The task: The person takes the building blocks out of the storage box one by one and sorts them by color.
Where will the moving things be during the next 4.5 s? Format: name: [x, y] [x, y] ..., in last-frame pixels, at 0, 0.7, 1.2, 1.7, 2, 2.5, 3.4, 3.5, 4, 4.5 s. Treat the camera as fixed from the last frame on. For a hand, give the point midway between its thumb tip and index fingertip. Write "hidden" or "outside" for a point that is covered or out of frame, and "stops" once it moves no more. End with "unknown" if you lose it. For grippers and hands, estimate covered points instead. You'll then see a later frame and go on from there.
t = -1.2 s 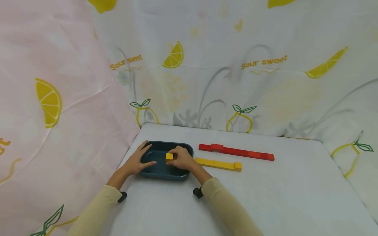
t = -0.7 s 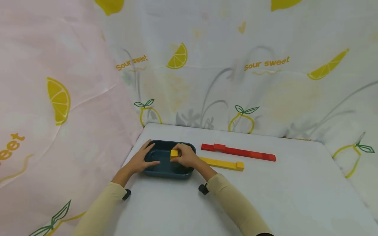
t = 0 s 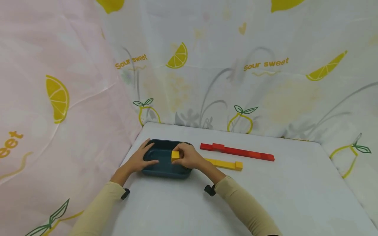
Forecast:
yellow cube block: [175, 155] [184, 156] [197, 157] [227, 158] [236, 161] [247, 160] [249, 166] stops
right hand: [169, 159] [178, 160] [191, 159] [221, 161] [230, 164] [242, 163] [243, 167] stops

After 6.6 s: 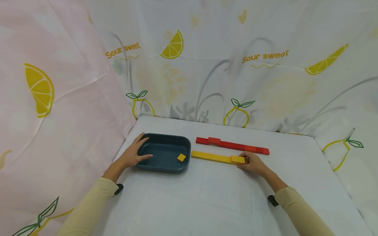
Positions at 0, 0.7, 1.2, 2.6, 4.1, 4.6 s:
small yellow block: [181, 157] [181, 157] [181, 157] [181, 157] hidden [173, 156]
right hand: [235, 162] [235, 162] [234, 162] [178, 153] [172, 162] [168, 157]

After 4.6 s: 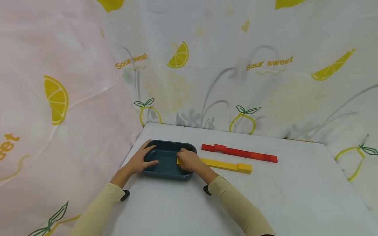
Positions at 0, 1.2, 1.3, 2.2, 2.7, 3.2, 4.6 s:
small yellow block: [178, 161] [179, 156] [179, 156] [182, 150] [225, 145] [261, 162] [255, 170]
right hand: [174, 163] [172, 157] [173, 157] [177, 152] [220, 147] [254, 163] [249, 171]

